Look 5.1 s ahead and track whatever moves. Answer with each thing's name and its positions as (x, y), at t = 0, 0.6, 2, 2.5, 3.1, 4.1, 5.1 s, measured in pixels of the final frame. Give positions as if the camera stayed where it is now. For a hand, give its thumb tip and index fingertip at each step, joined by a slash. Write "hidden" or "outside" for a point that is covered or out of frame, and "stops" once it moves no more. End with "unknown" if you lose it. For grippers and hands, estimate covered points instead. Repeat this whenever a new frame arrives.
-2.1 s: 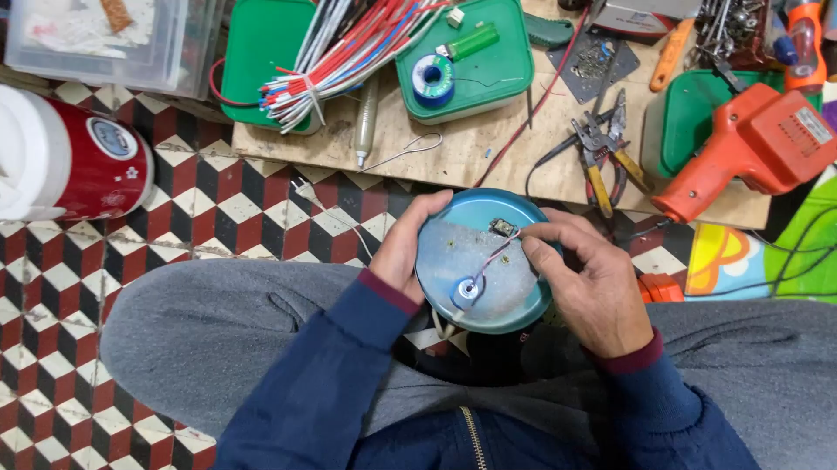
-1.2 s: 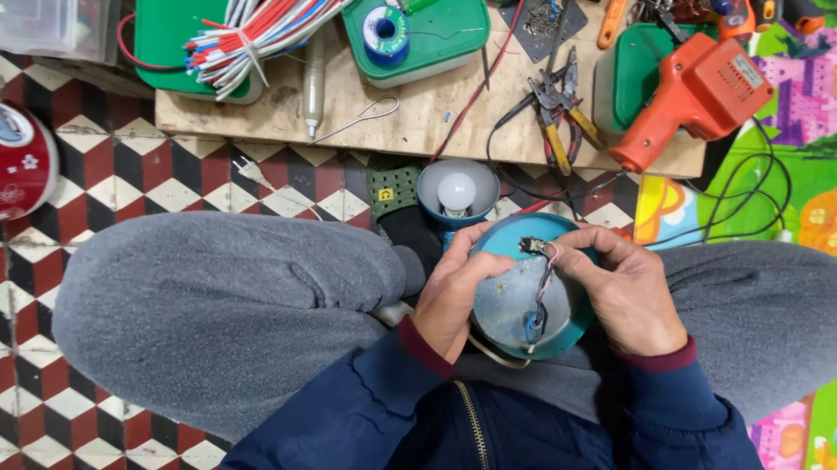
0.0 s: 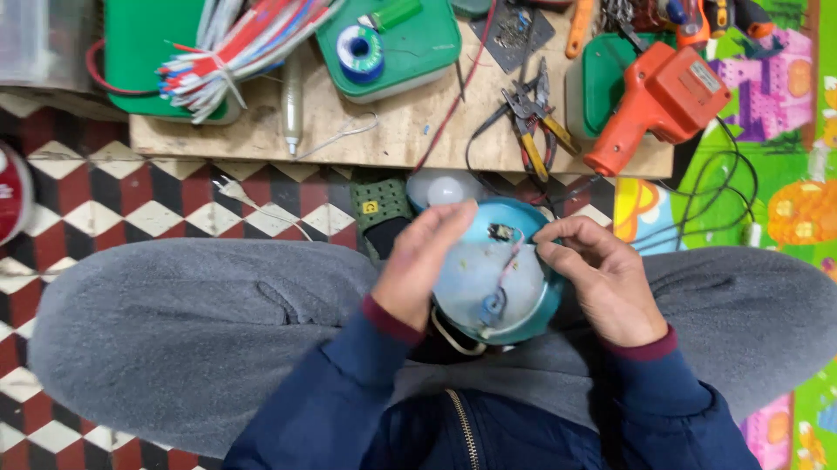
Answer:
blue desk lamp: (497, 272) (418, 131) (388, 129) (386, 127) (381, 129) stops
left hand: (463, 209)/(469, 204) (416, 119)/(411, 96) (390, 114)/(390, 110) (390, 116)/(389, 110) (387, 112)/(386, 112) stops
right hand: (538, 248)/(536, 231) (443, 131)/(452, 109) (408, 119)/(429, 108) (406, 121)/(428, 106) (407, 122)/(427, 111) (406, 129)/(426, 115) (401, 124)/(423, 108)

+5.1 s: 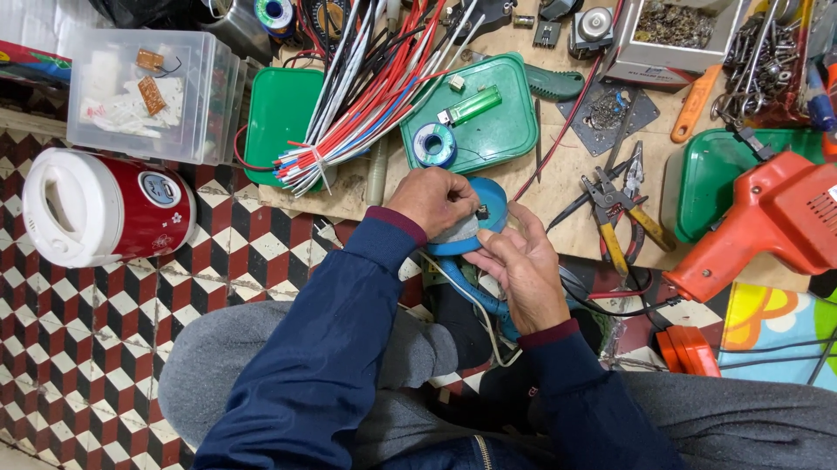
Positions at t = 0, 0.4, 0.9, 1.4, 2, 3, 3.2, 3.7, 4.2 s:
blue desk lamp: (460, 228) (461, 228) (461, 227) (460, 217) (476, 218) (472, 227) stops
orange soldering gun: (772, 215) (772, 215) (772, 215) (772, 215) (829, 222) outside outside (757, 163) (615, 228)
left hand: (469, 206)/(470, 209) (469, 203)/(468, 206) (470, 205)/(467, 204) (469, 198)/(463, 199) (485, 196)/(483, 201) (481, 207)/(481, 211) stops
right hand: (483, 234)/(512, 205) (486, 233)/(514, 206) (485, 232)/(514, 205) (535, 253)/(560, 218) (749, 224)/(737, 244) (741, 77)/(723, 121) (733, 77)/(717, 121) (659, 201)/(682, 176) (580, 273)/(576, 282)

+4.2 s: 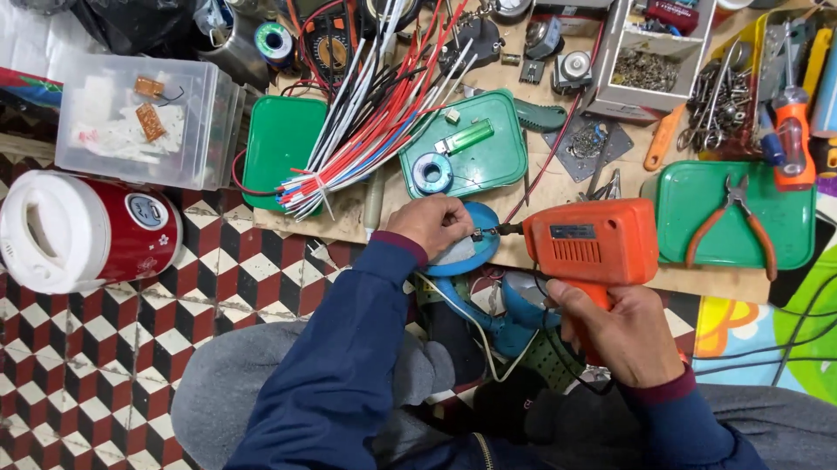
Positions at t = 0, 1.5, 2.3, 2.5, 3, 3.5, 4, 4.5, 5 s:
orange soldering gun: (591, 248) (580, 248) (573, 248) stops
right hand: (561, 290)/(557, 298) (539, 282)/(543, 316) (540, 288)/(543, 325) (536, 287)/(541, 330) (539, 288)/(541, 324) (541, 289)/(541, 320) (539, 286)/(540, 325) (535, 288)/(540, 336) (534, 285)/(538, 329)

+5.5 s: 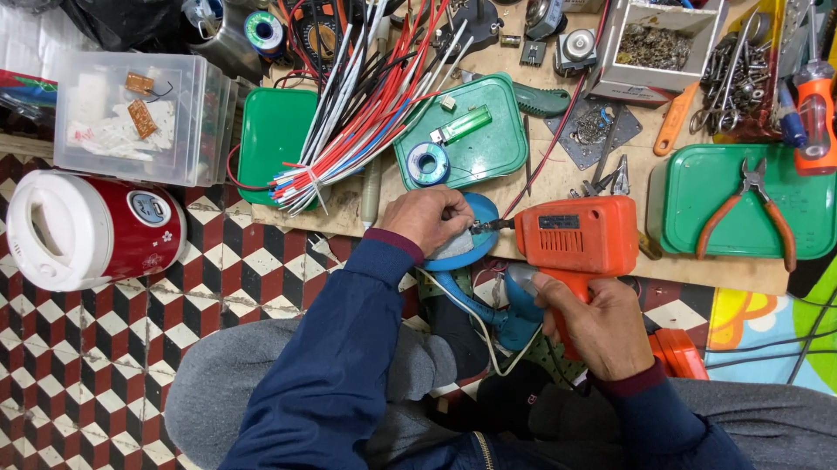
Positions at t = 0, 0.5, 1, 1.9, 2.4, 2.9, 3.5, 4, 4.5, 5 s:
blue desk lamp: (459, 239) (459, 239) (459, 238) (459, 236) (459, 237) (459, 237) (459, 232) (461, 228) (467, 222) (475, 221)
orange soldering gun: (577, 240) (577, 240) (577, 239) (571, 240) (571, 240) (583, 238) (656, 224) (766, 216) (749, 184) (791, 208)
left hand: (463, 220)/(462, 220) (465, 221)/(461, 222) (464, 222)/(462, 221) (467, 220)/(461, 220) (467, 219)/(461, 220) (466, 218)/(462, 219) (465, 215)/(458, 216) (468, 212)/(463, 218) (475, 205)/(472, 210) (484, 205)/(481, 210)
right hand: (542, 281)/(544, 322) (540, 278)/(543, 318) (544, 280)/(546, 323) (540, 280)/(540, 293) (538, 279)/(537, 294) (544, 276)/(546, 303) (600, 242)/(589, 286) (731, 213)/(695, 246) (703, 218)/(708, 238) (730, 293)/(816, 282)

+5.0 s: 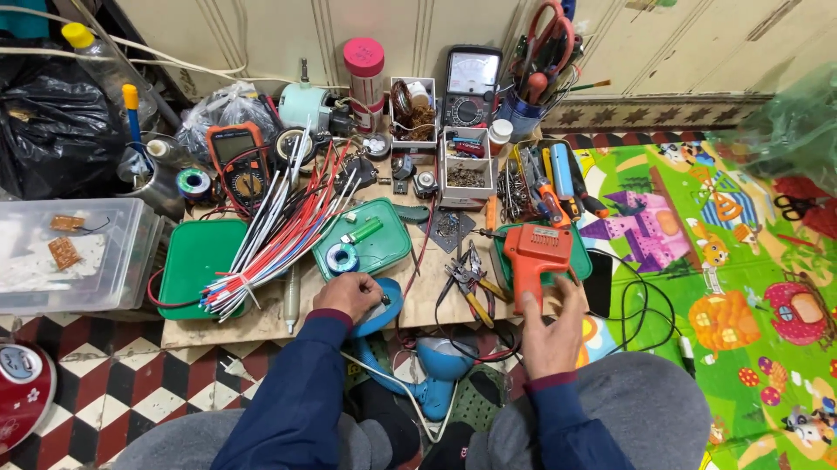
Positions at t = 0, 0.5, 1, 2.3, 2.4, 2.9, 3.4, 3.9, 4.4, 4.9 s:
blue desk lamp: (373, 309) (366, 309) (364, 319) (381, 374) (390, 390) (411, 437) (460, 445) (474, 446) stops
left hand: (376, 296)/(375, 301) (372, 296)/(370, 299) (368, 305)/(367, 307) (350, 372)/(335, 360) (353, 380)/(343, 373) (389, 406)/(383, 397) (427, 425)/(438, 404) (449, 434)/(456, 408) (448, 438)/(450, 402) (446, 440)/(448, 403)
right hand: (525, 296)/(557, 278) (450, 337)/(456, 314) (403, 307)/(407, 305) (426, 362)/(423, 334) (438, 371)/(430, 342) (438, 392)/(423, 372) (490, 400)/(469, 378) (489, 418)/(488, 385) stops

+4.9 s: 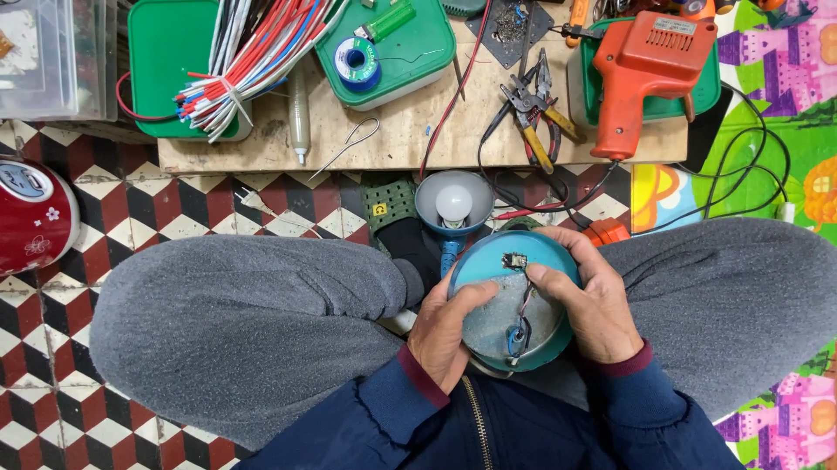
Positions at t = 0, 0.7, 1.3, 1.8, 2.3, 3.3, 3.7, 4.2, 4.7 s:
blue desk lamp: (513, 300) (489, 290) (469, 283) (479, 285) (496, 286) (499, 290) (489, 282) (515, 275) (560, 254)
left hand: (486, 290)/(489, 250) (457, 276)/(443, 239) (438, 270)/(431, 246) (448, 271)/(438, 237) (470, 271)/(460, 230) (470, 270)/(459, 232) (458, 264)/(450, 228) (480, 245)/(476, 212) (519, 223)/(526, 203)
right hand: (536, 274)/(538, 236) (499, 262)/(509, 220) (475, 252)/(487, 213) (487, 248)/(493, 220) (498, 247)/(510, 224) (517, 248)/(504, 219) (519, 242)/(502, 213) (540, 225)/(531, 195) (587, 180)/(581, 180)

